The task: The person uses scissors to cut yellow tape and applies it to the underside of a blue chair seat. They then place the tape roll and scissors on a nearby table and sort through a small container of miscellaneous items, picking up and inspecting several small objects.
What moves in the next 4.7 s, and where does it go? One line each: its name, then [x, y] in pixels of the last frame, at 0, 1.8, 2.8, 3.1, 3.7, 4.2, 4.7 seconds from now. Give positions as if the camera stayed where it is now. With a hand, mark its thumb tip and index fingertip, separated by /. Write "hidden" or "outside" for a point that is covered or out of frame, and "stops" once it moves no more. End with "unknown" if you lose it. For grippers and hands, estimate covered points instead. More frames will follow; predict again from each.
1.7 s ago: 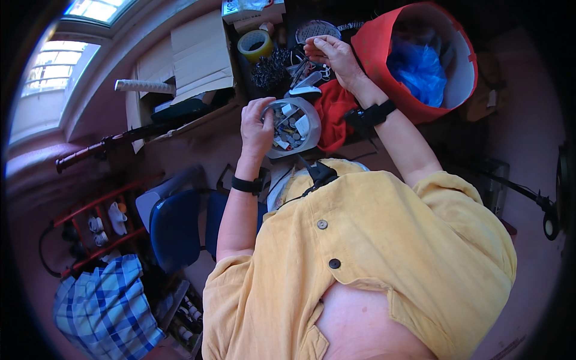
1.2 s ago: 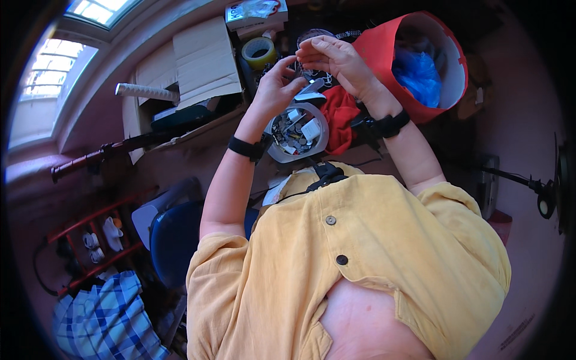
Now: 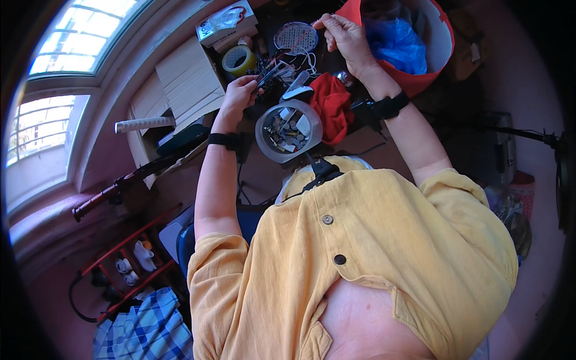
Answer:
green pendant on a red cord: [260, 85] [283, 102] [301, 123] [301, 123] [250, 112] hidden hidden
left hand: [255, 80]/[261, 77] [284, 88]/[301, 79] [288, 128]/[311, 120] [290, 127]/[306, 119] [246, 113]/[256, 108] [256, 106]/[255, 96] [254, 125]/[253, 114]

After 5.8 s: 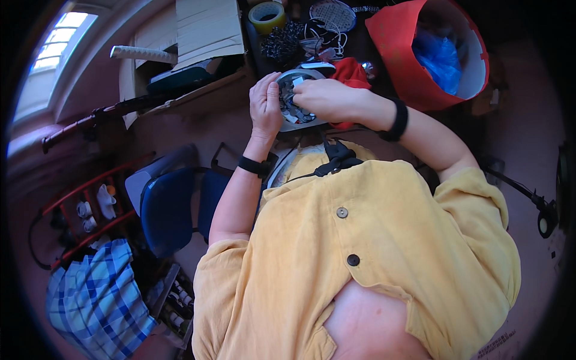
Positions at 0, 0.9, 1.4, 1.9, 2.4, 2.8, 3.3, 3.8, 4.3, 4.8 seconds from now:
thin metal pin: hidden hidden [299, 81] [325, 98] [334, 103] [344, 103] hidden hidden hidden hidden
left hand: [274, 83]/[279, 75] [274, 82]/[281, 75] [272, 85]/[279, 75] [302, 80]/[307, 78] [301, 79]/[309, 76] [271, 73]/[282, 72] [272, 78]/[277, 79] [273, 87]/[273, 79] [277, 86]/[280, 77] [280, 85]/[282, 76]
right hand: [309, 105]/[304, 102] [306, 107]/[300, 100] [315, 87]/[311, 89] [328, 94]/[319, 91] [337, 102]/[327, 96] [347, 93]/[336, 90] [319, 50]/[315, 50] [313, 64]/[310, 62] [301, 105]/[296, 101] [301, 98]/[296, 95]

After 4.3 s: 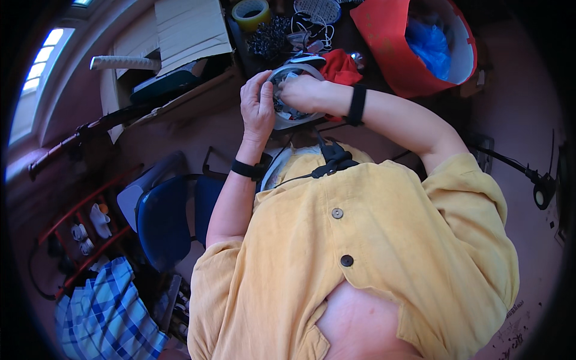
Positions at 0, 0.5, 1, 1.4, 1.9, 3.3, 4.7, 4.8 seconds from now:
right hand: [293, 100]/[288, 97] [292, 93]/[287, 91] [296, 94]/[288, 90] [318, 101]/[301, 85] [304, 102]/[291, 88] [303, 37]/[305, 25] [305, 117]/[296, 113] [303, 118]/[297, 116]

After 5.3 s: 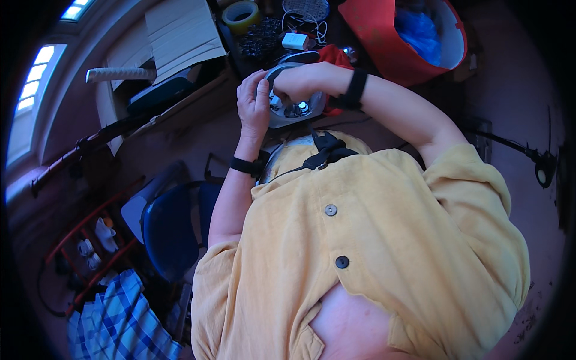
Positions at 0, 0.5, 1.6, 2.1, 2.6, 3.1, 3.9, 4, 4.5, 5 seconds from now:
handful of coins: hidden [295, 80] [278, 88] [282, 90] [271, 93] hidden hidden hidden hidden hidden
small gold and black battery: hidden hidden [296, 95] [303, 83] [304, 85] hidden hidden hidden hidden hidden
left hand: [265, 81]/[265, 72] [243, 74]/[257, 64] [268, 72]/[296, 59] [270, 76]/[288, 62] [265, 80]/[273, 68] [257, 73]/[270, 61] [264, 86]/[272, 80] [266, 85]/[273, 80] [264, 81]/[272, 77] [261, 82]/[270, 79]
right hand: [289, 101]/[286, 100] [290, 81]/[286, 83] [302, 97]/[298, 85] [312, 86]/[309, 78] [309, 86]/[307, 80] [306, 87]/[305, 81] [278, 105]/[268, 105] [282, 104]/[273, 104] [286, 106]/[275, 105] [295, 107]/[284, 106]

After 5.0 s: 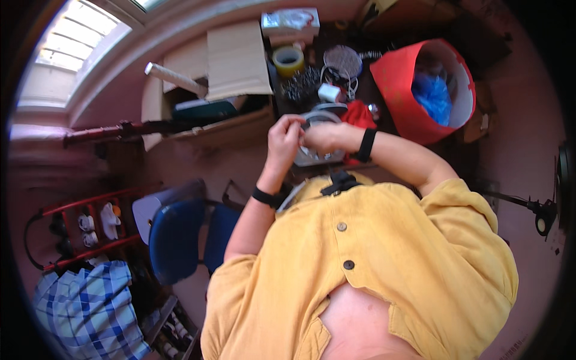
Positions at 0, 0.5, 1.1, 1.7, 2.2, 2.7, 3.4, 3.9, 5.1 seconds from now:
small white USB charger: hidden [326, 128] [322, 140] [327, 144] [325, 143] [325, 142] [323, 139] [323, 139] [332, 129]
dark cord with a pale bead: hidden hidden hidden [319, 133] [335, 116] [364, 95] [353, 99] [331, 93] hidden
left hand: [297, 123]/[304, 122] [293, 117]/[302, 116] [303, 118]/[319, 117] [309, 121]/[327, 121] [310, 120]/[330, 117] [313, 123]/[331, 115] [313, 124]/[327, 117] [312, 126]/[326, 120] [300, 122]/[319, 118]
right hand: [320, 151]/[310, 149] [327, 142]/[317, 131] [318, 146]/[304, 130] [332, 131]/[329, 124] [346, 109]/[340, 107] [374, 85]/[362, 87] [347, 107]/[346, 112] [328, 95]/[328, 92] [333, 136]/[325, 120]

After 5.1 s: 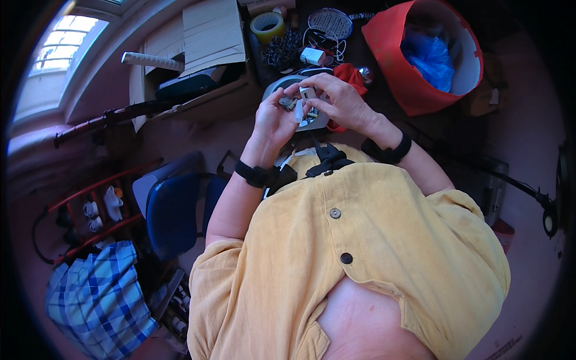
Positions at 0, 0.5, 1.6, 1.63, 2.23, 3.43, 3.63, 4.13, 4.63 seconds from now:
left hand: [277, 89]/[298, 84] [266, 87]/[282, 82] [266, 91]/[275, 88] [267, 92]/[276, 88] [277, 92]/[284, 90] [276, 90]/[284, 88] [276, 90]/[283, 89] [280, 93]/[287, 89] [270, 86]/[280, 79]
right hand: [310, 101]/[300, 85] [307, 101]/[302, 85] [289, 119]/[287, 122] [287, 119]/[284, 123] [316, 119]/[307, 117] [314, 118]/[308, 115] [312, 120]/[305, 116] [308, 120]/[299, 114] [307, 118]/[300, 109]

